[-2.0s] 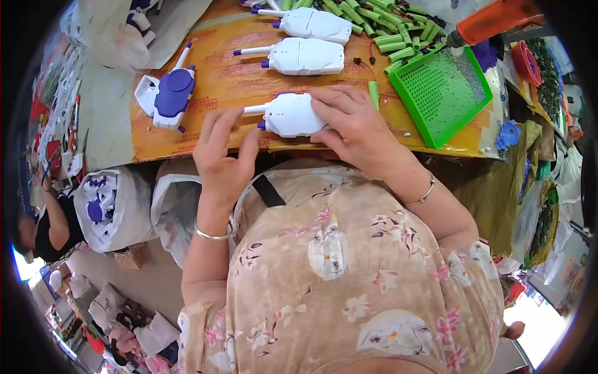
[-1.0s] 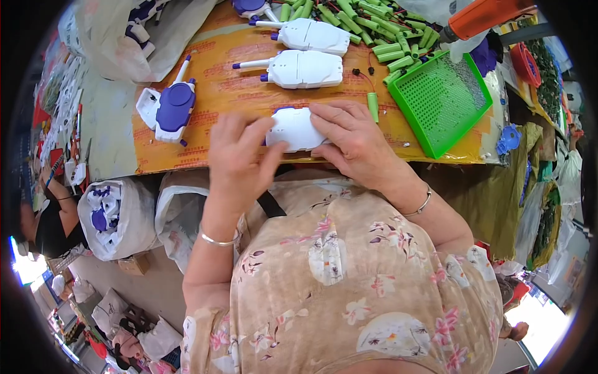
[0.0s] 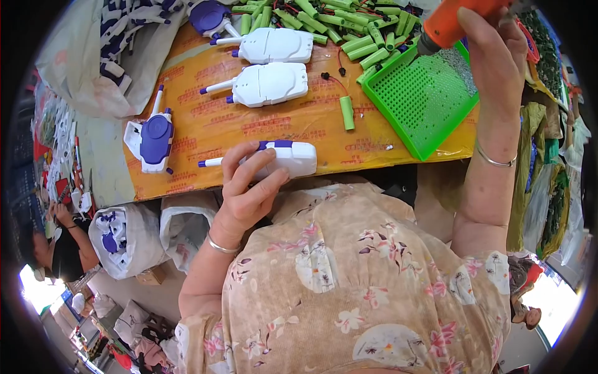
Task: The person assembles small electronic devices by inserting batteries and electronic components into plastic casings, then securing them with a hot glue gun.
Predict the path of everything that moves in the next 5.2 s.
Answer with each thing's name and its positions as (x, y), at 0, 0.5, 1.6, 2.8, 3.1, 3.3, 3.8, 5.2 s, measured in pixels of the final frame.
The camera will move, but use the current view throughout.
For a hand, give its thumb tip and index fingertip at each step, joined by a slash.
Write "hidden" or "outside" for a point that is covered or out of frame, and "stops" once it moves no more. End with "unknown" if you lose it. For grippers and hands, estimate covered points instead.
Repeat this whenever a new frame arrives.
white and purple toy walkie-talkie: (283, 160) (303, 139) (305, 137) (306, 136) (311, 136) (311, 136) (311, 136) (271, 151)
white and purple toy walkie-talkie: (269, 84) (269, 84) (269, 84) (269, 84) (269, 84) (269, 84) (269, 84) (306, 106)
orange electric screwdriver: (458, 17) (509, 72) (512, 79) (528, 94) (470, 95) (458, 87) (437, 78) (514, 86)
left hand: (279, 177)/(284, 171) (294, 151)/(299, 132) (296, 147)/(302, 130) (302, 147)/(302, 129) (310, 148)/(311, 130) (311, 148)/(311, 131) (308, 146)/(310, 128) (298, 123)/(299, 96)
right hand: (515, 46)/(506, 7) (480, 72)/(471, 37) (460, 63)/(460, 66) (478, 68)/(477, 62) (387, 113)/(389, 92) (371, 110)/(376, 90) (360, 99)/(368, 88) (468, 74)/(467, 64)

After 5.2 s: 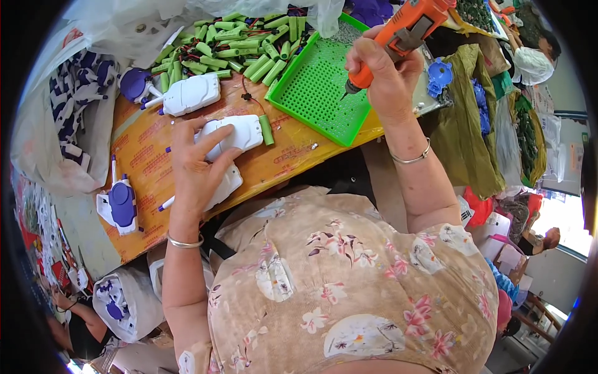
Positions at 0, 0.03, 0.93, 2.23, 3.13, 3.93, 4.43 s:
white and purple toy walkie-talkie: (230, 136) (230, 136) (228, 137) (227, 134) (176, 152) stops
white and purple toy walkie-talkie: (191, 93) (191, 93) (191, 93) (191, 93) (192, 93) (228, 113) (229, 114)
orange electric screwdriver: (402, 33) (402, 33) (417, 32) (277, 40) (404, 40) (393, 30) (396, 31)
left hand: (233, 153)/(225, 128) (234, 153)/(227, 128) (235, 153)/(227, 132) (237, 148)/(228, 130) (204, 102)/(193, 83) (233, 129)/(222, 102) (231, 129)/(222, 100)
right hand: (360, 46)/(359, 38) (360, 47)/(359, 38) (363, 43)/(364, 32) (212, 103)/(222, 73) (357, 50)/(358, 33) (354, 37)/(353, 31) (356, 34)/(360, 30)

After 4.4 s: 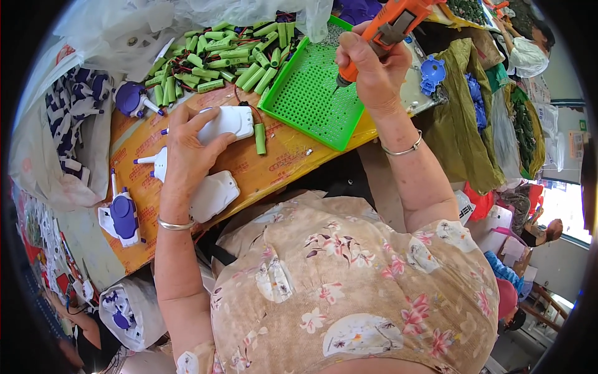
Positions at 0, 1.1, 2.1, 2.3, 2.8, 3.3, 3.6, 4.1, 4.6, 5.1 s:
white and purple toy walkie-talkie: (213, 196) (213, 196) (213, 196) (213, 196) (213, 196) (211, 194) (211, 200) (188, 228) (202, 221) (202, 210)
white and purple toy walkie-talkie: (174, 164) (174, 164) (174, 164) (174, 164) (174, 164) (174, 164) (174, 164) (174, 164) (182, 175) (179, 167)
white and purple toy walkie-talkie: (222, 124) (222, 125) (221, 125) (221, 127) (210, 140) (205, 148) (197, 138) (179, 195) (181, 208) (182, 198)
orange electric screwdriver: (385, 31) (294, 33) (281, 24) (303, 11) outside stops
left hand: (226, 138)/(216, 110) (229, 137)/(222, 108) (232, 133)/(221, 101) (229, 133)/(212, 94) (215, 150)/(203, 105) (216, 208)/(187, 185) (215, 215)/(189, 192) (194, 241)/(172, 228) (209, 223)/(171, 172) (213, 220)/(178, 156)
right hand: (344, 37)/(347, 33) (218, 78)/(223, 59) (226, 68)/(230, 47) (284, 34)/(295, 2) (246, 146)/(234, 117) (240, 148)/(216, 119) (224, 136)/(219, 110) (203, 186)/(190, 154) (218, 198)/(172, 170) (228, 223)/(185, 156)

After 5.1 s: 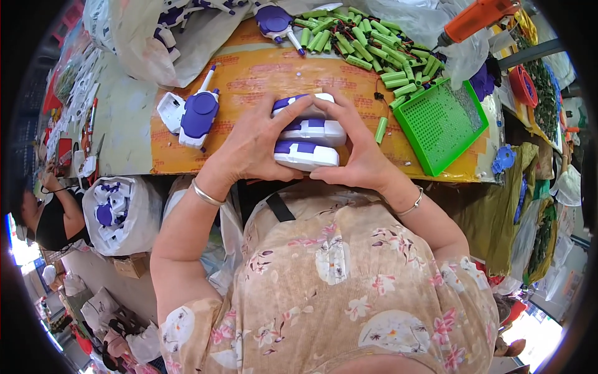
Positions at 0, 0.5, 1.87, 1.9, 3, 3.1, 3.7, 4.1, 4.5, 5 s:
white and purple toy walkie-talkie: (304, 155) (179, 236) hidden hidden hidden hidden hidden hidden hidden hidden
white and purple toy walkie-talkie: (303, 106) (192, 204) hidden hidden hidden hidden hidden hidden hidden hidden
white and purple toy walkie-talkie: (310, 131) (188, 216) hidden hidden hidden hidden hidden hidden hidden hidden
toy walkie-talkie with open battery compartment: (198, 118) (198, 118) (198, 118) (247, 113) (360, 125) (359, 133) (323, 144) stops
toy walkie-talkie with open battery compartment: (171, 111) (171, 111) (204, 117) (215, 115) (242, 91) stops
green battery with wire connector: (381, 130) (381, 130) (381, 130) (381, 130) hidden hidden (371, 138) hidden hidden hidden
left hand: (294, 172)/(309, 96) (192, 263)/(186, 211) (224, 95)/(195, 84) (235, 96)/(207, 84) (323, 153)/(327, 100) (324, 161)/(329, 108) (289, 161)/(299, 122) (310, 164)/(311, 146) (316, 164)/(314, 153) (316, 162)/(316, 150)
right hand: (314, 181)/(315, 101) (320, 158)/(301, 93) (324, 146)/(321, 138) (323, 146)/(320, 138) (384, 112)/(345, 109) (384, 119)/(349, 123) (372, 143)/(375, 133) (353, 127)/(356, 119) (353, 125)/(352, 119) (349, 142)/(344, 138)

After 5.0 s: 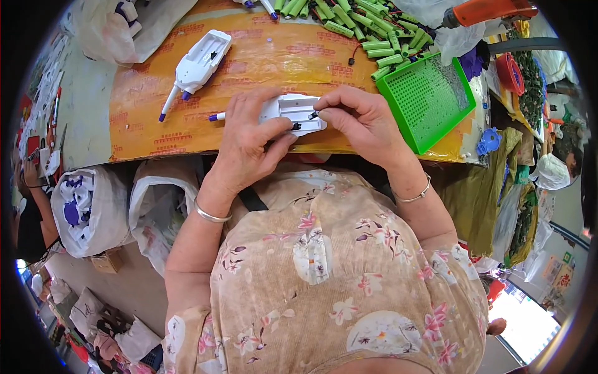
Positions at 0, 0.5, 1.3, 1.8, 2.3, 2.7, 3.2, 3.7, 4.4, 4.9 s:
right hand: (324, 114)/(319, 110) (321, 119)/(318, 114) (311, 125)/(311, 122) (316, 120)/(313, 115) (311, 125)/(309, 122) stops

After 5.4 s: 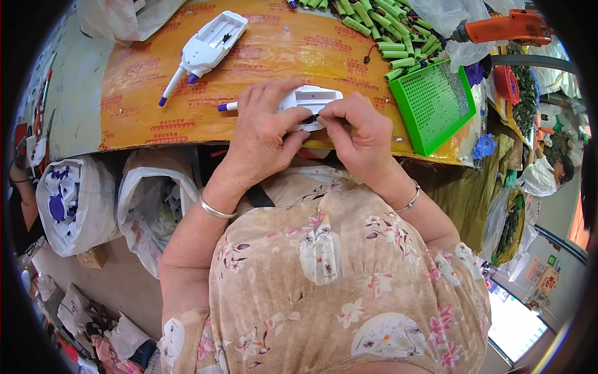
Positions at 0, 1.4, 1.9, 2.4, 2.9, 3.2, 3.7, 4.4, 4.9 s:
right hand: (325, 120)/(326, 117) (323, 115)/(325, 111) (326, 112)/(331, 110) (328, 105)/(332, 104) (329, 103)/(333, 103) (337, 100)/(334, 96) (339, 107)/(330, 100) (342, 110)/(329, 104) (334, 111)/(335, 107)

